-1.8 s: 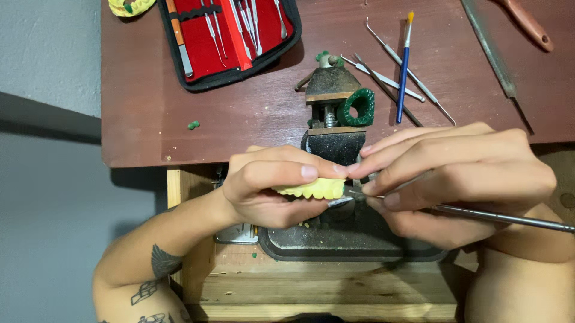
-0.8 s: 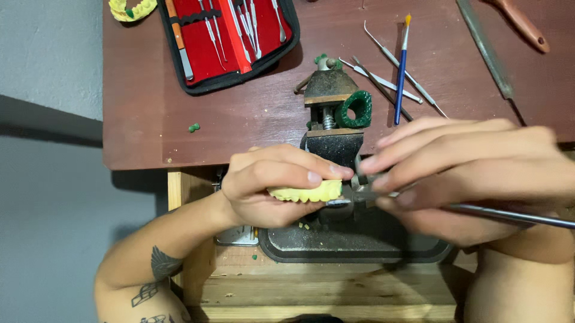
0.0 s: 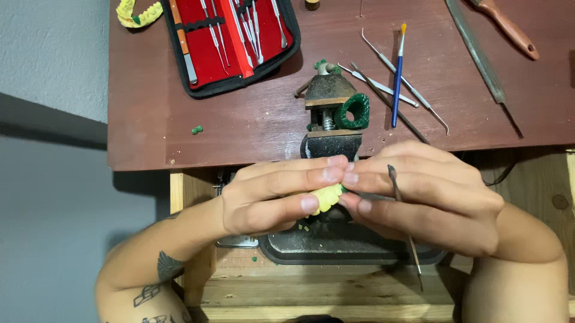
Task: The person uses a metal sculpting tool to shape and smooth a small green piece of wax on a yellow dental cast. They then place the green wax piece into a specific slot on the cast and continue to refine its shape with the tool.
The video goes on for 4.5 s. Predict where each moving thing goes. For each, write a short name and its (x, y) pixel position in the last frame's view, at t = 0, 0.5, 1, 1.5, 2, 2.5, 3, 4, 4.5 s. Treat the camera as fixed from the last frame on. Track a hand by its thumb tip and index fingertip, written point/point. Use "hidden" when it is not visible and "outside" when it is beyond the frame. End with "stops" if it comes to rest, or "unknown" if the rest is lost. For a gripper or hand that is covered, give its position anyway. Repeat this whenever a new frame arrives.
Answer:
yellow dental cast: (323, 197) (270, 131) (271, 127) (280, 126) (275, 116) stops
metal sculpting tool: (406, 229) (446, 204) (451, 200) (451, 204) (423, 233) (417, 224) (475, 204) (435, 175) (430, 181)
small green wax piece: (343, 189) (359, 198) (356, 195) (360, 195) hidden hidden hidden (331, 191) (329, 193)
left hand: (306, 213)/(313, 201) (276, 120)/(281, 109) (276, 125)/(285, 114) (280, 120)/(284, 107) (335, 209)/(324, 179) (333, 207)/(324, 182) (321, 192)/(328, 181) (324, 197)/(322, 191) (324, 199)/(320, 192)
right hand: (347, 215)/(350, 197) (359, 216)/(384, 205) (363, 208)/(406, 202) (364, 198)/(415, 201) (358, 207)/(368, 206) (351, 198)/(374, 208) (403, 209)/(436, 205) (373, 205)/(372, 191) (364, 201)/(373, 200)

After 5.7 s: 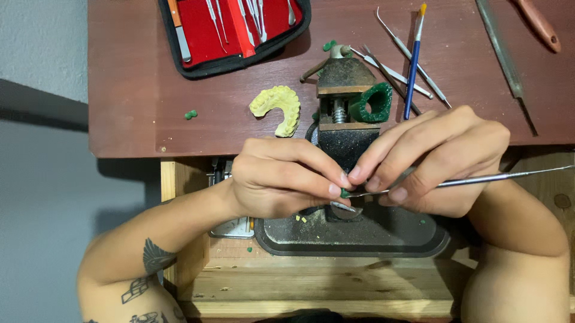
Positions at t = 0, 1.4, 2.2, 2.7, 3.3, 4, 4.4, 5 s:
metal sculpting tool: (461, 181) (464, 177) (466, 174) (467, 237) (464, 243) stops
small green wax piece: (345, 193) (346, 192) (341, 185) (345, 186) (340, 186) stops
left hand: (337, 201)/(339, 192) (332, 198)/(338, 191) (333, 195)/(337, 190) (340, 195)/(336, 183) (343, 200)/(333, 161) (343, 199)/(333, 173) stops
right hand: (391, 200)/(396, 201) (382, 202)/(395, 197) (390, 195)/(392, 191) (388, 229)/(389, 216) (376, 219)/(383, 211) (376, 217)/(379, 215) (374, 215)/(383, 214) (375, 216)/(382, 208)

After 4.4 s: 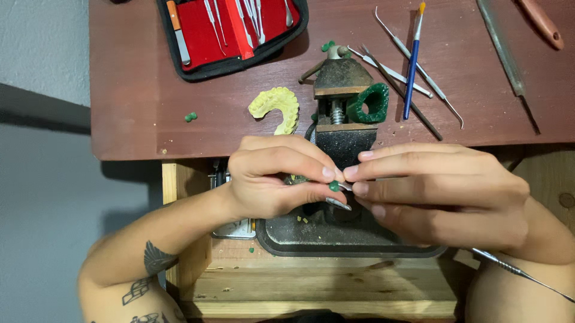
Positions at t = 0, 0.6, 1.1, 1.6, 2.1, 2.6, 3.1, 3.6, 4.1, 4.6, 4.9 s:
metal sculpting tool: (460, 244) (459, 244) (457, 246) (461, 246) (452, 248) (452, 246) (447, 247) stops
left hand: (339, 199)/(330, 176) (338, 198)/(329, 178) (338, 196)/(329, 178) (333, 189)/(327, 182) (334, 192)/(328, 185) (332, 191)/(326, 182) (335, 197)/(330, 183) stops
right hand: (369, 217)/(378, 216) (370, 218)/(377, 210) (373, 218)/(370, 205) (369, 220)/(379, 214) (369, 221)/(367, 210) (369, 221)/(369, 212) (380, 227)/(368, 214) (377, 223)/(372, 209) (371, 217)/(377, 207) (372, 222)/(371, 209) (374, 220)/(371, 209)

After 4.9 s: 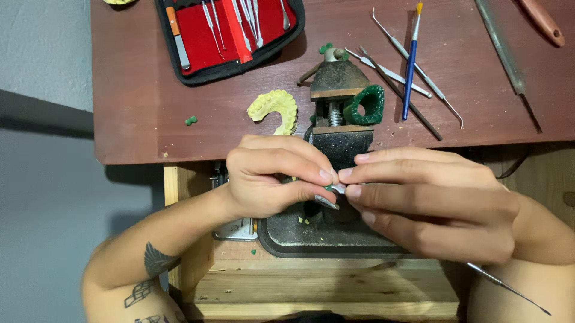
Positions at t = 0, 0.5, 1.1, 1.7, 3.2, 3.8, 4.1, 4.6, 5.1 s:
metal sculpting tool: (441, 249) (443, 248) (445, 247) (461, 232) (467, 223) (449, 253) (457, 217) (458, 192) (455, 190)
left hand: (333, 199)/(325, 178) (333, 199)/(326, 178) (333, 196)/(327, 178) (332, 194)/(328, 178) (329, 193)/(329, 178) (327, 200)/(324, 189) (332, 205)/(320, 187) (331, 211)/(319, 191) (335, 206)/(320, 186)
right hand: (369, 222)/(367, 211) (367, 223)/(368, 210) (369, 219)/(368, 208) (366, 216)/(360, 206) (368, 213)/(377, 208) (375, 229)/(369, 220) (354, 214)/(363, 211) (364, 217)/(384, 207) (352, 211)/(384, 201)

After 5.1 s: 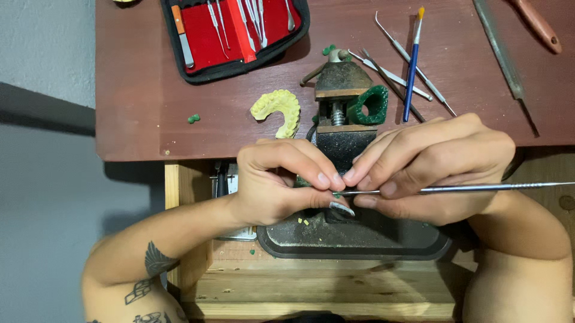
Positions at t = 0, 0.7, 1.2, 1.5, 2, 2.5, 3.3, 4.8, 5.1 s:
metal sculpting tool: (458, 188) (469, 202) (463, 201) (458, 196) (459, 195) (462, 197) (462, 194) (461, 205) (462, 203)

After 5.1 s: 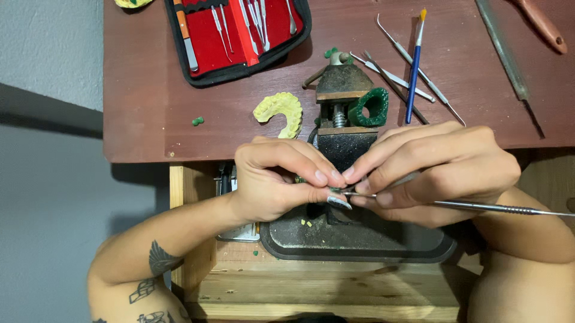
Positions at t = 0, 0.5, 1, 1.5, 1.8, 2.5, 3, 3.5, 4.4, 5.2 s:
metal sculpting tool: (461, 205) (461, 207) (461, 210) (467, 194) (465, 183) (460, 204) (458, 242) (454, 243) (449, 246) (441, 244)
right hand: (357, 211)/(382, 202) (358, 213)/(379, 203) (361, 208)/(379, 203) (368, 206)/(392, 199) (370, 201)/(396, 191) (366, 204)/(384, 198) (362, 215)/(376, 215) (362, 216)/(372, 216) (360, 218)/(372, 214) (365, 223)/(365, 214)

